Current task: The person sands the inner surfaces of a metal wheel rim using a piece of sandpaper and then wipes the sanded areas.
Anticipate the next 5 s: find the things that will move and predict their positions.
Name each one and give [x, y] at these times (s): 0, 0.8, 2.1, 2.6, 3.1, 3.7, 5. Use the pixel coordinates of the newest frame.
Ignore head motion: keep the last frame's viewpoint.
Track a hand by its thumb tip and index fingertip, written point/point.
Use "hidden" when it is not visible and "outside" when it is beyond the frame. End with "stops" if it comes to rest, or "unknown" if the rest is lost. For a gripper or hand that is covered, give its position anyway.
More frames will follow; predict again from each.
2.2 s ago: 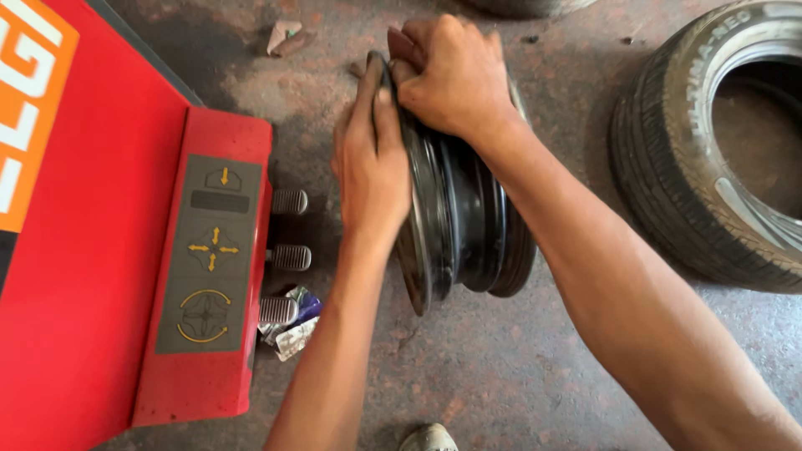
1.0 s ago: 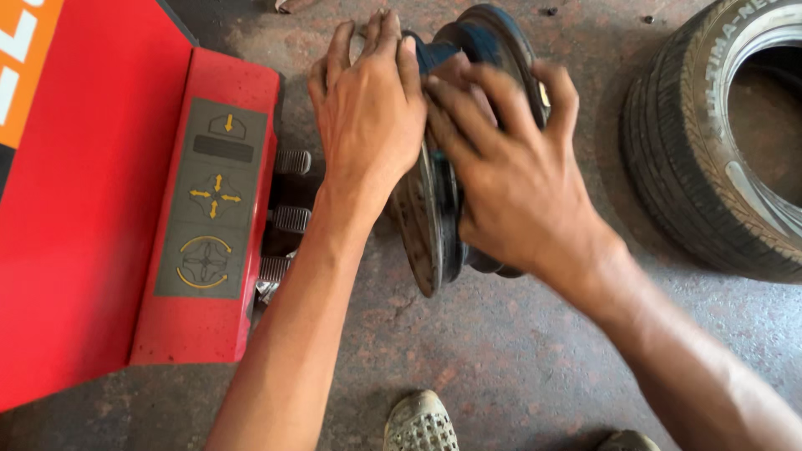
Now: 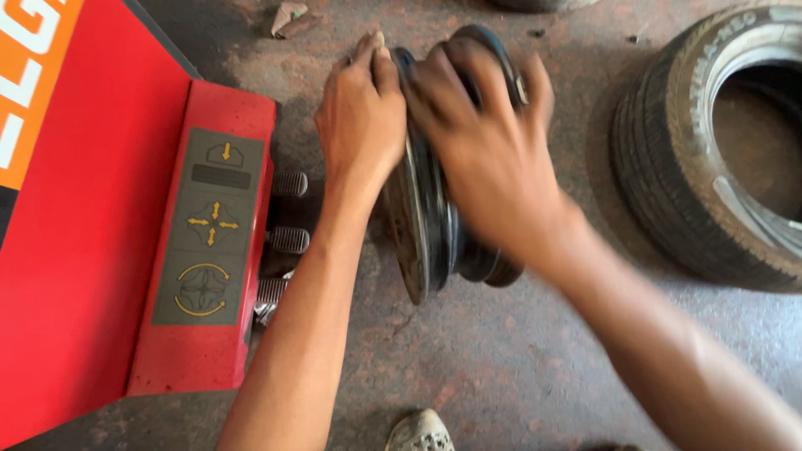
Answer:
black metal wheel rim: [454, 165] [461, 192] [463, 208] [458, 200] [456, 209] [449, 172] [444, 179]
reddish-brown piece of sandpaper: [436, 75] hidden [432, 108] [434, 160] [422, 121] [428, 194] [421, 109]
left hand: [383, 53]/[373, 31] [390, 118]/[374, 80] [388, 136]/[382, 97] [382, 118]/[375, 80] [378, 118]/[375, 80] [358, 46]/[362, 37] [374, 55]/[374, 52]
right hand: [464, 138]/[412, 88] [428, 98]/[399, 71] [426, 191]/[415, 130] [428, 232]/[413, 163] [423, 193]/[405, 132] [384, 286]/[407, 213] [379, 224]/[408, 143]

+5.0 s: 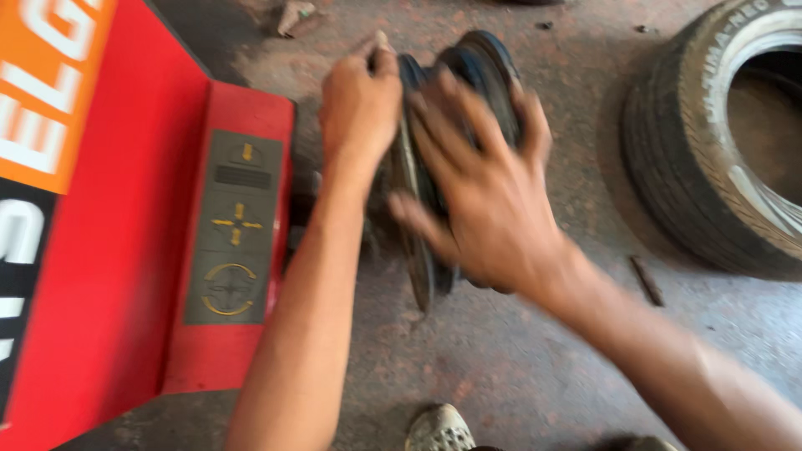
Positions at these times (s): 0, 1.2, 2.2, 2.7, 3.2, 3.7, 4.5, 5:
black metal wheel rim: [457, 169] [461, 183] [475, 226] [480, 230] [490, 222] [473, 193] [462, 162] [464, 176]
reddish-brown piece of sandpaper: [439, 98] [423, 73] [461, 197] [464, 120] [452, 91] [459, 141] [447, 166] [442, 81]
left hand: [387, 44]/[386, 41] [428, 307]/[421, 280] [412, 165]/[410, 121] [420, 194]/[410, 145] [426, 174]/[419, 132] [404, 112]/[395, 80] [384, 58]/[385, 36] [391, 73]/[386, 47]
right hand: [397, 215]/[425, 132] [438, 103]/[414, 79] [497, 279]/[438, 206] [478, 182]/[441, 116] [473, 147]/[438, 93] [483, 223]/[435, 171] [489, 219]/[424, 171] [462, 162]/[421, 103]

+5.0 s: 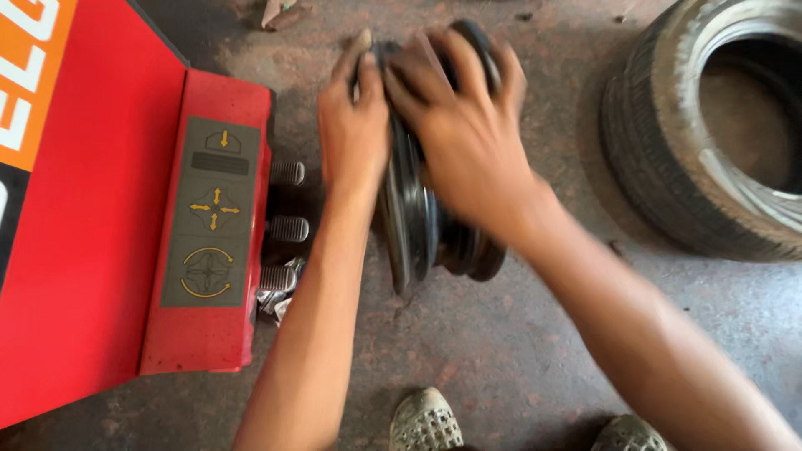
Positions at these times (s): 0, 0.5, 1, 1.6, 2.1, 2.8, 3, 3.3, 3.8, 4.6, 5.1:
black metal wheel rim: [445, 159] [446, 181] [438, 161] [428, 137] [434, 132] [428, 114] [428, 118] [421, 104] [423, 98] [416, 85] [410, 76]
reddish-brown piece of sandpaper: [420, 63] [409, 67] [405, 72] [429, 160] [410, 83] [423, 133] [429, 147] [403, 17] [437, 68] outside [429, 110]
left hand: [370, 55]/[365, 31] [413, 247]/[411, 243] [357, 74]/[312, 32] [332, 45]/[321, 17] [339, 23]/outside outside/[330, 19] outside/[337, 10] [358, 25]/outside outside outside outside
right hand: [442, 143]/[400, 85] [438, 129]/[386, 67] [437, 150]/[386, 86] [450, 226]/[410, 179] [455, 150]/[393, 103] [464, 211]/[410, 165] [468, 205]/[417, 166] [455, 101]/[404, 46] [459, 157]/[417, 81] [407, 63]/[393, 19] [408, 168]/[409, 123]

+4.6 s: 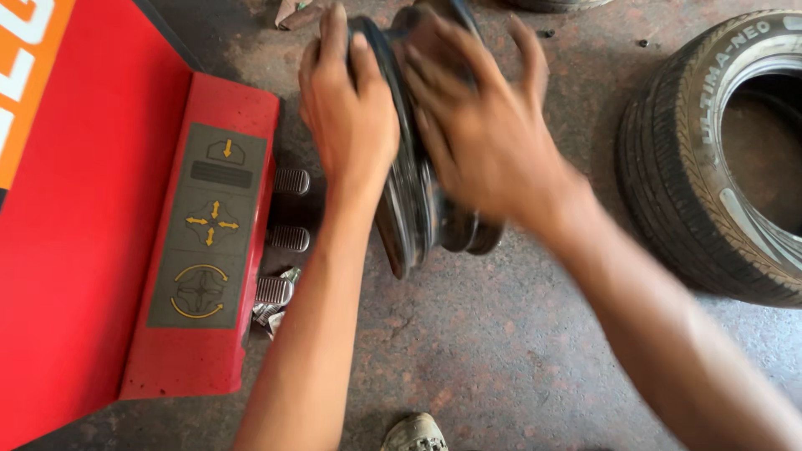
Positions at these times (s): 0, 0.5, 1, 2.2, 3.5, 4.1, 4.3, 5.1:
black metal wheel rim: [432, 138] [426, 121] [429, 126] [426, 117] [422, 116] [440, 113] [439, 123] [486, 134]
reddish-brown piece of sandpaper: [432, 44] [444, 165] [436, 80] [448, 139] [456, 55] [540, 132] [574, 184] [576, 177]
left hand: [357, 36]/[339, 5] outside [343, 5]/outside outside outside/[349, 5] [385, 40]/outside [415, 72]/[389, 45] [532, 77]/[518, 41]
right hand: [425, 119]/[414, 72] [419, 225]/[423, 176] [426, 140]/[417, 101] [419, 202]/[432, 152] [440, 142]/[443, 109] [518, 149]/[540, 147] [559, 181]/[582, 167] [564, 174]/[576, 165]

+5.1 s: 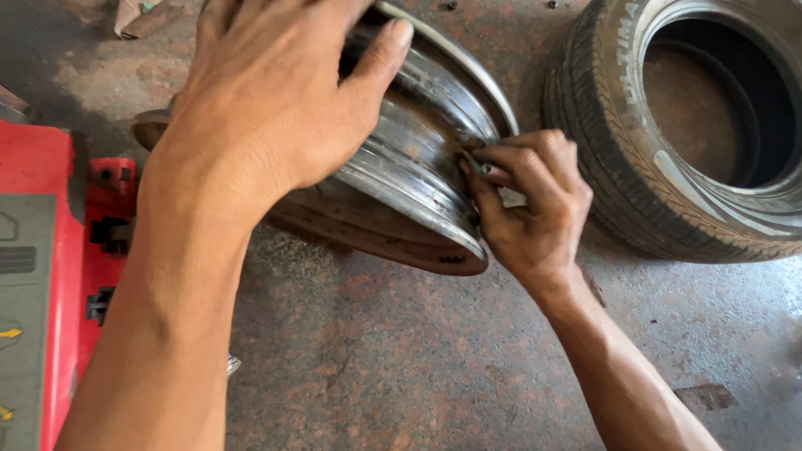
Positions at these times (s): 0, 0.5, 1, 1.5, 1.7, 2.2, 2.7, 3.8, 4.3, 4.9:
black metal wheel rim: [357, 132] [336, 132] [318, 126] [327, 119] [315, 121] [323, 129] [325, 141] [318, 136] [331, 147] [325, 130]
reddish-brown piece of sandpaper: [486, 165] [466, 159] [425, 131] [475, 152] [422, 113] [467, 161] [419, 104] [440, 134] [437, 146] [451, 161]
left hand: [395, 44]/outside [377, 56]/[363, 14] [322, 31]/outside [343, 31]/outside [353, 34]/outside [341, 34]/[347, 9] [323, 22]/[321, 28] [343, 12]/[338, 19] [349, 25]/[339, 37] [341, 25]/[330, 23]
right hand: [473, 162]/[483, 151] [444, 160]/[465, 147] [424, 144]/[441, 130] [434, 138]/[455, 120] [426, 129]/[441, 109] [434, 164]/[447, 136] [425, 145]/[431, 119] [417, 136]/[439, 120] [426, 153]/[435, 135] [420, 159]/[432, 142]

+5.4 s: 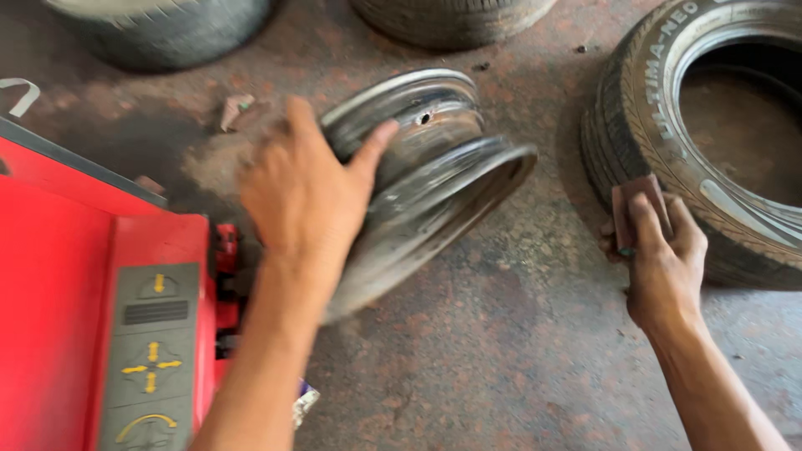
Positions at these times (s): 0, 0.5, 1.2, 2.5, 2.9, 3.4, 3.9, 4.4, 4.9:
black metal wheel rim: [407, 188] [446, 198] [424, 193] [423, 198] [429, 216] [426, 214] [433, 226] [426, 217] [424, 218]
reddish-brown piece of sandpaper: [639, 213] [514, 279] [420, 246] [421, 235] [594, 68] [575, 175] [474, 292] [427, 235] [448, 282]
left hand: [384, 129]/[301, 118] [419, 262]/[386, 249] [359, 206]/[335, 146] [364, 222]/[341, 169] [378, 248]/[345, 188] [459, 299]/[413, 253] [375, 228]/[352, 175] [369, 192]/[350, 137] [362, 197]/[351, 137]
right hand: [628, 203]/[619, 198] [500, 285]/[509, 256] [427, 253]/[420, 217] [423, 254]/[414, 230] [558, 120]/[556, 131] [558, 189]/[544, 196] [457, 290]/[469, 269] [408, 251]/[430, 249] [416, 260]/[431, 244]

